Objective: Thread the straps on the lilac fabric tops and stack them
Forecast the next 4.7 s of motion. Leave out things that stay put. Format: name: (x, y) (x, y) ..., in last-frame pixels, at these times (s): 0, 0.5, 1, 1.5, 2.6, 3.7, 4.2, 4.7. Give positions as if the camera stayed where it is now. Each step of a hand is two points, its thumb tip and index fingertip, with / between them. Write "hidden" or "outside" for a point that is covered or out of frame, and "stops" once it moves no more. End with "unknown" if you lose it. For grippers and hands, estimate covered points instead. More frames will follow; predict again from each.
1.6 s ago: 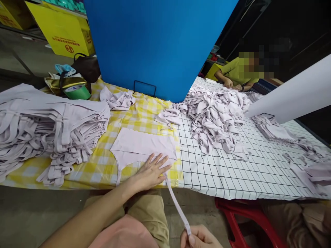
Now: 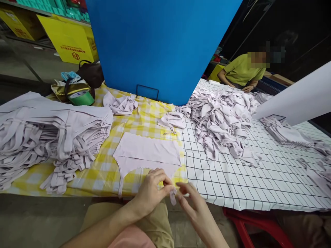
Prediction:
lilac fabric top with straps: (148, 154) (148, 154) (146, 150) (145, 149) (145, 149) (150, 155) (147, 156) (138, 157)
left hand: (174, 184)/(172, 190) (168, 175)/(166, 179) (160, 162)/(162, 161) (162, 157)/(163, 159) (162, 156)/(162, 159) (126, 160)/(135, 149) (127, 168)/(130, 151) (127, 168)/(131, 153)
right hand: (178, 193)/(176, 185) (170, 181)/(168, 175) (171, 165)/(169, 168) (168, 158)/(166, 162) (167, 155)/(163, 159) (139, 213)/(137, 203) (128, 233)/(127, 236) (128, 228)/(115, 216)

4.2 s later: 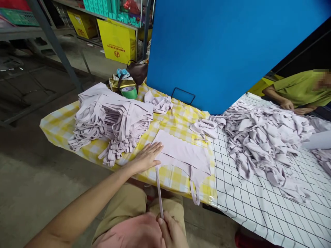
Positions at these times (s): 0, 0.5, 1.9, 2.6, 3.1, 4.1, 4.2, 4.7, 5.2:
lilac fabric top with straps: (180, 156) (179, 154) (180, 153) (183, 150) (183, 148) (183, 148) (183, 148) (184, 149) (183, 151)
left hand: (158, 161)/(163, 147) (159, 162)/(164, 149) (165, 168)/(164, 171) (166, 156)/(170, 154) (171, 151)/(169, 152) (170, 151)/(169, 152) (170, 150)/(169, 152) (169, 151)/(169, 152) (167, 153)/(169, 154)
right hand: (159, 218)/(155, 221) (185, 211)/(170, 198) (168, 170)/(168, 163) (175, 155)/(172, 158) (175, 151)/(172, 154) (177, 150)/(173, 154) (176, 151)/(173, 154) (176, 151)/(172, 154) (171, 158)/(171, 156)

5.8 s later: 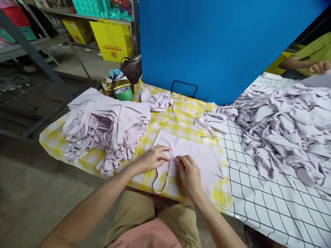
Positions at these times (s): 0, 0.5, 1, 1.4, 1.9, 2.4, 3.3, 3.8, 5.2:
left hand: (163, 159)/(170, 162) (161, 158)/(166, 161) (159, 158)/(164, 162) (160, 158)/(165, 161) (160, 158)/(164, 162) (165, 158)/(170, 157) (169, 153)/(170, 158) (171, 158)/(172, 162) (170, 139)/(168, 134)
right hand: (181, 161)/(175, 158) (177, 159)/(168, 160) (181, 154)/(179, 159) (172, 157)/(169, 158) (179, 157)/(176, 160) (183, 159)/(181, 162) (184, 160)/(181, 162) (184, 159)/(181, 162) (219, 153)/(218, 149)

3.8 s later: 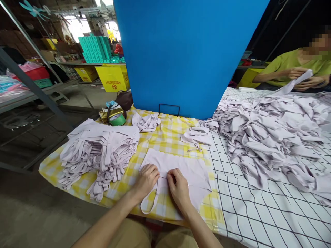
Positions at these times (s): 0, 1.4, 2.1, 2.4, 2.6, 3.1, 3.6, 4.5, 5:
lilac fabric top with straps: (177, 169) (176, 170) (177, 170) (179, 173) (179, 173) (178, 175) (181, 173) (179, 176) (206, 175)
left hand: (159, 174)/(159, 178) (154, 155)/(154, 151) (150, 152)/(150, 150) (153, 163)/(152, 150) (153, 169)/(155, 150) (154, 163)/(157, 157) (159, 159)/(157, 158) (172, 162)/(174, 168) (199, 158)/(203, 165)
right hand: (170, 175)/(167, 178) (200, 165)/(203, 161) (206, 165)/(210, 155) (202, 167)/(205, 159) (203, 167)/(206, 160) (202, 168)/(204, 162) (166, 169)/(163, 167) (176, 166)/(182, 176) (206, 160)/(209, 172)

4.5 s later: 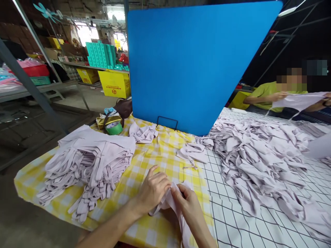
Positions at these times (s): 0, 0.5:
lilac fabric top with straps: (175, 198) (203, 200)
left hand: (168, 182)/(170, 188) (196, 179)/(200, 188)
right hand: (171, 186)/(177, 198) (202, 183)/(205, 196)

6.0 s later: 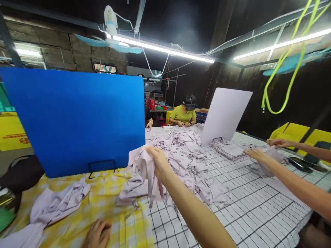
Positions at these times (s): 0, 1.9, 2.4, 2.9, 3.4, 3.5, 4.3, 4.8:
lilac fabric top with straps: (145, 168) (88, 185) stops
lilac fabric top with straps: hidden hidden hidden (184, 199) (150, 206) outside outside outside
right hand: (147, 147)/(148, 151) (100, 179)/(104, 175) (136, 196)/(135, 192) (176, 183)/(177, 177) (153, 184)/(156, 185) (124, 203)/(131, 201) outside outside

